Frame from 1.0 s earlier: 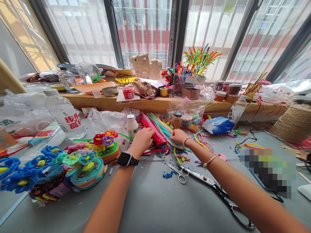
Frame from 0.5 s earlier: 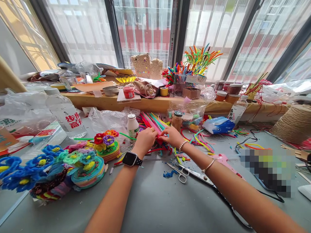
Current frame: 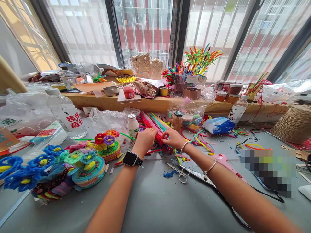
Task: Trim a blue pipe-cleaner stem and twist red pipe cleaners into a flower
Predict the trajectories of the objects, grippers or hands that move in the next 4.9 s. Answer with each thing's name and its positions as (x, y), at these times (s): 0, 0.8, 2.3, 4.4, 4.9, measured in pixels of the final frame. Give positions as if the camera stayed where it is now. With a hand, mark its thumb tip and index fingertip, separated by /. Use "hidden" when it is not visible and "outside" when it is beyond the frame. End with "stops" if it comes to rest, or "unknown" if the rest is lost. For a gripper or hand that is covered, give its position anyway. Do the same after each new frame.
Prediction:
red pipe cleaner: (155, 133) (158, 133) (156, 132) (154, 123) (162, 123)
red pipe cleaner: (155, 133) (158, 133) (156, 132) (155, 123) (163, 121)
left hand: (154, 135)/(156, 136) (157, 133)/(160, 131) (156, 132)/(157, 131) (161, 126)/(166, 126) (169, 129)/(173, 126)
right hand: (162, 140)/(161, 140) (159, 139)/(161, 139) (158, 133)/(157, 131) unknown

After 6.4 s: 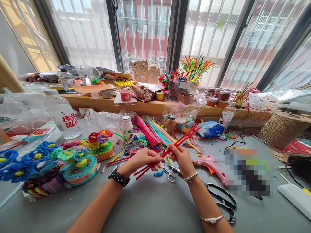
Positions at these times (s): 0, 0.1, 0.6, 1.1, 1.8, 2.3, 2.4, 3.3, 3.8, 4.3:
red pipe cleaner: (167, 153) (168, 153) (163, 152) (155, 141) (148, 150) (147, 149) (147, 150) (148, 149) (149, 145) (147, 150)
red pipe cleaner: (166, 152) (166, 152) (163, 152) (174, 146) (168, 153) (159, 148) (159, 148) (157, 146) (158, 145) (156, 147)
left hand: (164, 159)/(165, 164) (162, 160)/(164, 166) (161, 154)/(161, 160) (160, 151)/(163, 144) (153, 145)/(155, 144) (152, 143)/(153, 139) (152, 143)/(153, 140) (150, 141)/(150, 141) (160, 146)/(161, 148) (152, 139)/(153, 143)
right hand: (171, 145)/(167, 149) (173, 144)/(170, 148) (175, 143)/(173, 147) (180, 141)/(178, 143) (182, 141)/(180, 141) (172, 148)/(169, 150) (172, 148)/(170, 150) (165, 152)/(163, 152) (165, 150)/(160, 154) (160, 155)/(162, 142)

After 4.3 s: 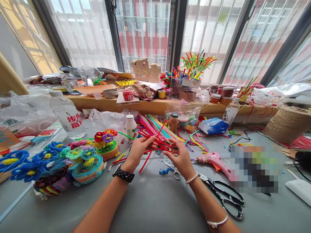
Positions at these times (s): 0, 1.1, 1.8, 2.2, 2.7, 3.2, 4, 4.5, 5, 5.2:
red pipe cleaner: (152, 148) (153, 147) (150, 144) (169, 151) (175, 149) (163, 148) (163, 144) (163, 139) (161, 140) (161, 140)
red pipe cleaner: (160, 145) (150, 138) (156, 146) (159, 150) (151, 143) (147, 138) (147, 139) (143, 136) (140, 139) (140, 139)
left hand: (156, 137)/(158, 141) (143, 130)/(150, 132) (152, 143)/(150, 145) (168, 154)/(166, 158) (160, 150)/(159, 155) (157, 143)/(158, 138) (157, 141)/(158, 138) (155, 140)/(155, 141) stops
right hand: (165, 152)/(167, 140) (165, 153)/(166, 156) (165, 151)/(165, 155) (178, 141)/(175, 141) (196, 135)/(193, 135) (182, 140)/(177, 138) (178, 145)/(176, 151) (176, 146)/(177, 138) (175, 148)/(174, 138) (175, 148)/(175, 141)

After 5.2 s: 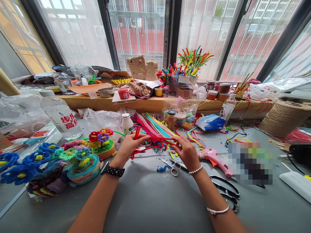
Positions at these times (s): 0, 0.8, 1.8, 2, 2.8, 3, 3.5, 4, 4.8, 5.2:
large black-handled scissors: (218, 186) (218, 186) (218, 186) (218, 186) (218, 186) (218, 186) (218, 186) (218, 186) (206, 183) (207, 172)
red pipe cleaner: (157, 138) (159, 141) (157, 140) (157, 140) (157, 140) (158, 142) (161, 150) (154, 145) (150, 139) (146, 140)
red pipe cleaner: (136, 137) (137, 134) (134, 134) (134, 134) (135, 135) (138, 136) (158, 151) (154, 145) (152, 136) (148, 133)
left hand: (149, 137)/(149, 138) (147, 137)/(147, 139) (144, 136)/(145, 139) (144, 136)/(143, 139) (145, 137)/(144, 139) (145, 137)/(144, 136) (158, 149)/(163, 148) (150, 145)/(154, 143) (150, 140)/(150, 140) (148, 136)/(148, 135)
right hand: (172, 145)/(171, 138) (171, 146)/(171, 141) (172, 144)/(172, 143) (173, 144)/(172, 144) (174, 144)/(173, 144) (174, 144)/(172, 145) (168, 147)/(166, 147) (192, 150)/(191, 150) (221, 197)/(226, 198) (210, 184)/(212, 185)

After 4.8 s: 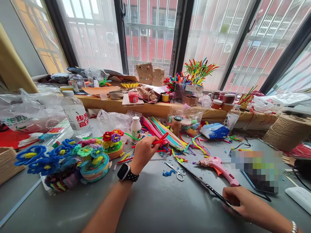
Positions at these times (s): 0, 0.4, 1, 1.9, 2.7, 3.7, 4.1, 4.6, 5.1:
large black-handled scissors: (213, 190) (216, 177) (185, 163) (187, 159) (186, 159) (189, 161) (188, 162) (189, 163) (195, 157)
red pipe cleaner: (158, 142) (155, 143) (153, 142) (165, 153) (165, 153) (164, 153) (164, 152) (164, 152) (153, 136)
red pipe cleaner: (161, 139) (158, 137) (155, 135) (166, 145) (167, 145) (167, 145) (167, 145) (165, 146) (164, 158)
left hand: (159, 143)/(158, 143) (158, 139)/(157, 138) (154, 138)/(152, 140) (165, 146)/(164, 148) (166, 147)/(166, 148) (162, 146)/(166, 147) (163, 146)/(166, 148) (164, 148)/(165, 147) (156, 136)/(159, 140)
right hand: (227, 205)/(233, 206) (218, 190)/(219, 192) (215, 177)/(187, 183) (219, 172)/(192, 181) (196, 182)/(187, 183) (207, 181)/(191, 186) (206, 182)/(192, 190) (191, 180)/(193, 188) (198, 171)/(191, 173)

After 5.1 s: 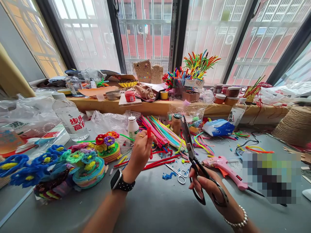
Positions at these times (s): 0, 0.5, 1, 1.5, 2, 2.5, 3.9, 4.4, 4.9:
large black-handled scissors: (194, 162) (185, 168) (182, 171) (192, 161) (193, 161) (193, 160) (192, 159) (198, 162) (198, 163)
red pipe cleaner: (149, 137) (140, 132) (145, 132) (162, 143) (161, 139) (160, 137) (159, 137) (165, 143) (155, 137)
left hand: (152, 137)/(156, 142) (138, 130)/(139, 129) (142, 131)/(143, 130) (161, 144)/(164, 145) (154, 139)/(157, 139) (150, 136)/(152, 136) (150, 135)/(151, 137) (159, 142)/(161, 145) (149, 134)/(151, 134)
right hand: (199, 176)/(191, 177) (230, 185)/(182, 197) (226, 184)/(180, 200) (233, 180)/(193, 190) (222, 181)/(196, 189) (217, 173)/(201, 190) (219, 173)/(204, 193) (231, 174)/(210, 200) (205, 170)/(209, 194)

